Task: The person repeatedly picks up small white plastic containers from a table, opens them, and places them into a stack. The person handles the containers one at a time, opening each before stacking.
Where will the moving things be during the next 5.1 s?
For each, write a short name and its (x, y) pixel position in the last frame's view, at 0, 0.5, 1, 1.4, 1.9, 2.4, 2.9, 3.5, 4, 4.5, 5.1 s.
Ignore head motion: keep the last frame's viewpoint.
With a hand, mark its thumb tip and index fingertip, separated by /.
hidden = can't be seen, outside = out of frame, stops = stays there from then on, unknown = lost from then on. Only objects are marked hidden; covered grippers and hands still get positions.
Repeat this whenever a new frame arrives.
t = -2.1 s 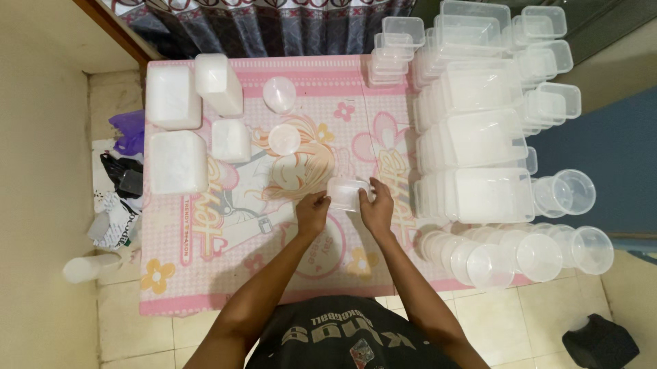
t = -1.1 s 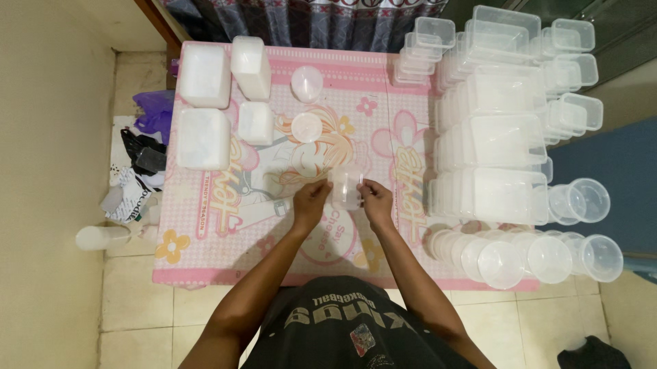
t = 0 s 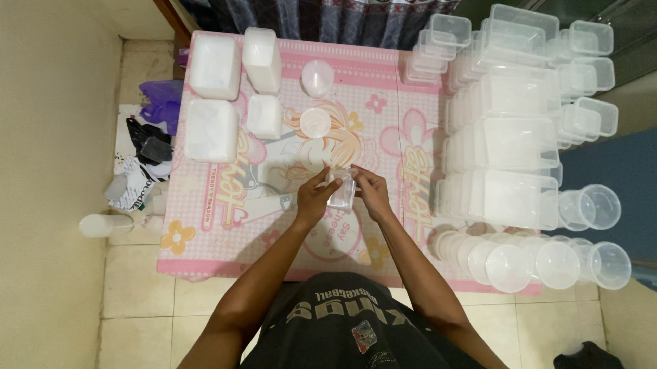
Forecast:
small clear plastic container: (341, 190) (335, 179) (337, 174) (338, 173) (333, 178) (326, 186) (323, 192) (322, 193) (317, 188) (302, 154) (255, 61)
small clear plastic lid: (349, 190) (346, 179) (349, 176) (352, 176) (358, 186) (363, 188) (364, 200) hidden hidden hidden hidden
left hand: (339, 181)/(328, 167) (332, 173)/(323, 162) (338, 182)/(334, 165) (336, 181)/(334, 168) (336, 187)/(330, 178) (319, 194)/(316, 185) (314, 196)/(316, 192) (314, 197)/(306, 185) (306, 192)/(304, 180) (287, 160)/(285, 151) (240, 64)/(239, 56)
right hand: (357, 173)/(351, 167) (346, 186)/(347, 170) (348, 187)/(345, 173) (356, 187)/(349, 174) (369, 180)/(362, 179) (371, 191)/(371, 189) (368, 195)/(378, 198) (342, 193)/(351, 178) (330, 193)/(334, 174) (314, 159)/(318, 141) (271, 60)/(275, 45)

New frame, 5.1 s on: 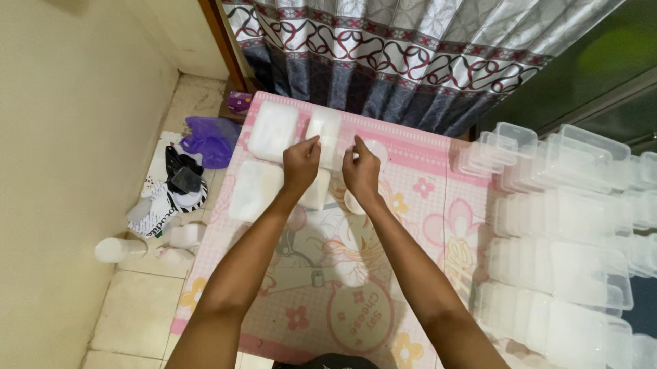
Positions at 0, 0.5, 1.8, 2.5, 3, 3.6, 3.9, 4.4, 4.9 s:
small clear plastic container: (334, 147) (328, 119) stops
small clear plastic lid: hidden hidden hidden (400, 291) (398, 272) (343, 233) (324, 205) (317, 183) (316, 183)
left hand: (318, 146)/(317, 138) (311, 119)/(310, 113) (364, 254)/(364, 242) (396, 286)/(397, 275) (385, 269)/(387, 262) (329, 229)/(329, 221) (309, 202)/(311, 195) (299, 185)/(300, 178) (299, 188)/(297, 178)
right hand: (350, 149)/(355, 135) (339, 124)/(344, 111) (401, 261)/(409, 245) (414, 295)/(422, 281) (411, 278)/(417, 270) (359, 230)/(364, 222) (339, 203)/(345, 196) (327, 188)/(334, 181) (329, 189)/(336, 182)

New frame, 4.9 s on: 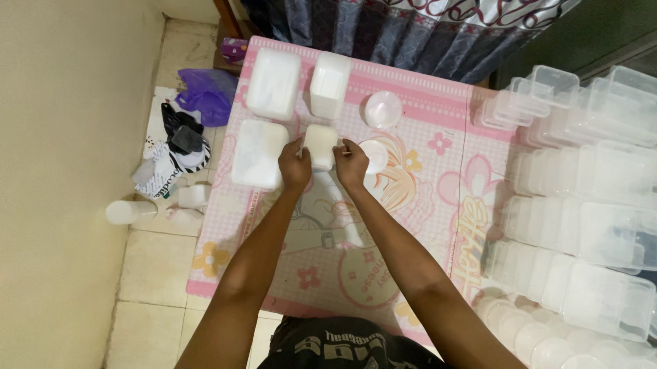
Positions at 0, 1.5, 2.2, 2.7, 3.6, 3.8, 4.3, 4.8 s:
small clear plastic container: (553, 87) (553, 87) (548, 84) (554, 83) (440, 221) (436, 235) (424, 236) (412, 233)
small clear plastic lid: (555, 84) (555, 84) (551, 80) (556, 78) (441, 218) (438, 232) (427, 234) (422, 237)
left hand: (304, 148)/(301, 137) (467, 178)/(461, 164) (532, 86)/(515, 78) (528, 85)/(524, 80) (419, 218)/(415, 214) (413, 225)/(408, 222) (409, 235)/(401, 222) (402, 227)/(392, 210)
right hand: (336, 149)/(344, 141) (509, 190)/(525, 180) (560, 97)/(579, 92) (570, 94)/(576, 93) (457, 227)/(461, 222) (453, 233)/(461, 221) (436, 238)/(436, 236) (429, 240)/(425, 239)

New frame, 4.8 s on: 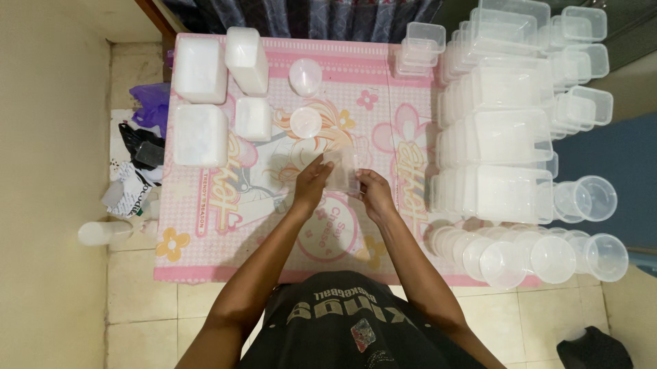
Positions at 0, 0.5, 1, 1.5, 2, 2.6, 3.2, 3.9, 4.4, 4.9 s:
small clear plastic container: (341, 171) (342, 174) (343, 179) (337, 164) (340, 160) (339, 161) (332, 181) (321, 192) stops
small clear plastic lid: (351, 172) (350, 175) (351, 179) (347, 165) (353, 160) (354, 163) (359, 188) (364, 199) hidden hidden
left hand: (329, 166)/(322, 157) (338, 173)/(328, 159) (338, 172)/(329, 159) (329, 158)/(320, 146) (336, 170)/(329, 152) (346, 174)/(338, 162) (325, 190)/(315, 180) (312, 197)/(312, 192) (313, 201)/(306, 187) (308, 200)/(304, 185)
right hand: (359, 175)/(356, 175) (355, 160)/(354, 149) (359, 160)/(352, 156) (347, 175)/(353, 155) (352, 178)/(350, 161) (359, 178)/(354, 165) (375, 185)/(372, 184) (371, 198)/(379, 196) (335, 199)/(342, 178) (330, 200)/(335, 179)

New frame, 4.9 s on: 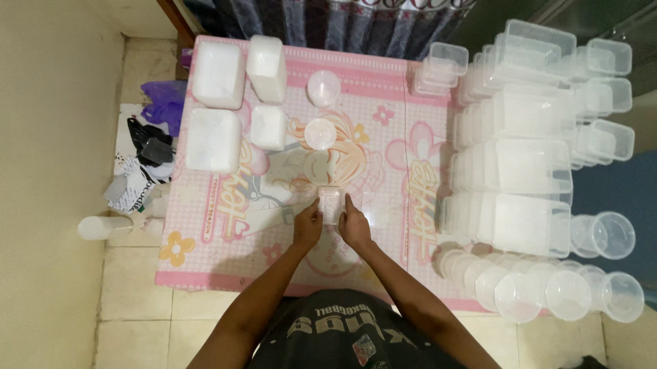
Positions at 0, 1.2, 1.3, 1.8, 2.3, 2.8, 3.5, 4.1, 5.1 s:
small clear plastic container: (331, 206) (263, 58) (262, 47) (262, 53) (268, 53) stops
small clear plastic lid: hidden hidden hidden hidden hidden hidden (372, 219) (375, 205) (293, 161)
left hand: (321, 213)/(318, 198) (246, 59)/(244, 51) (243, 50)/(240, 42) (245, 58)/(243, 51) (249, 64)/(240, 49) (302, 166)/(299, 157) (362, 215)/(360, 205) (361, 211)/(361, 206) (274, 158)/(274, 150)
right hand: (343, 215)/(349, 194) (281, 61)/(286, 43) (278, 53)/(282, 35) (275, 59)/(280, 43) (277, 67)/(285, 51) (353, 162)/(360, 147) (386, 220)/(393, 206) (384, 213)/(391, 204) (303, 157)/(311, 147)

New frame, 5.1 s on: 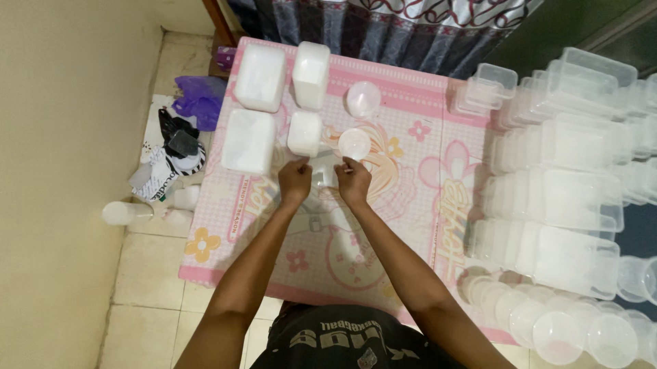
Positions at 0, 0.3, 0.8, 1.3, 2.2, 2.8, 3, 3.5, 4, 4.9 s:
small clear plastic lid: (324, 170) (311, 135) stops
small clear lidded plastic container: (496, 81) (496, 81) (496, 81) (496, 81) (496, 81) (496, 81) (497, 80) (492, 82) (471, 130) (401, 217)
left hand: (307, 166)/(307, 157) (294, 136)/(296, 129) (291, 132)/(292, 125) (296, 143)/(290, 132) (407, 187)/(403, 171) (472, 110)/(464, 97) (479, 88)/(469, 78) (478, 84)/(474, 78) (454, 130)/(448, 126) (391, 203)/(386, 198)
right hand: (336, 167)/(344, 158) (323, 138)/(332, 131) (318, 133)/(325, 127) (328, 142)/(334, 136) (443, 191)/(456, 179) (498, 117)/(518, 108) (509, 93)/(527, 85) (512, 90)/(520, 83) (493, 138)/(499, 134) (415, 209)/(416, 202)

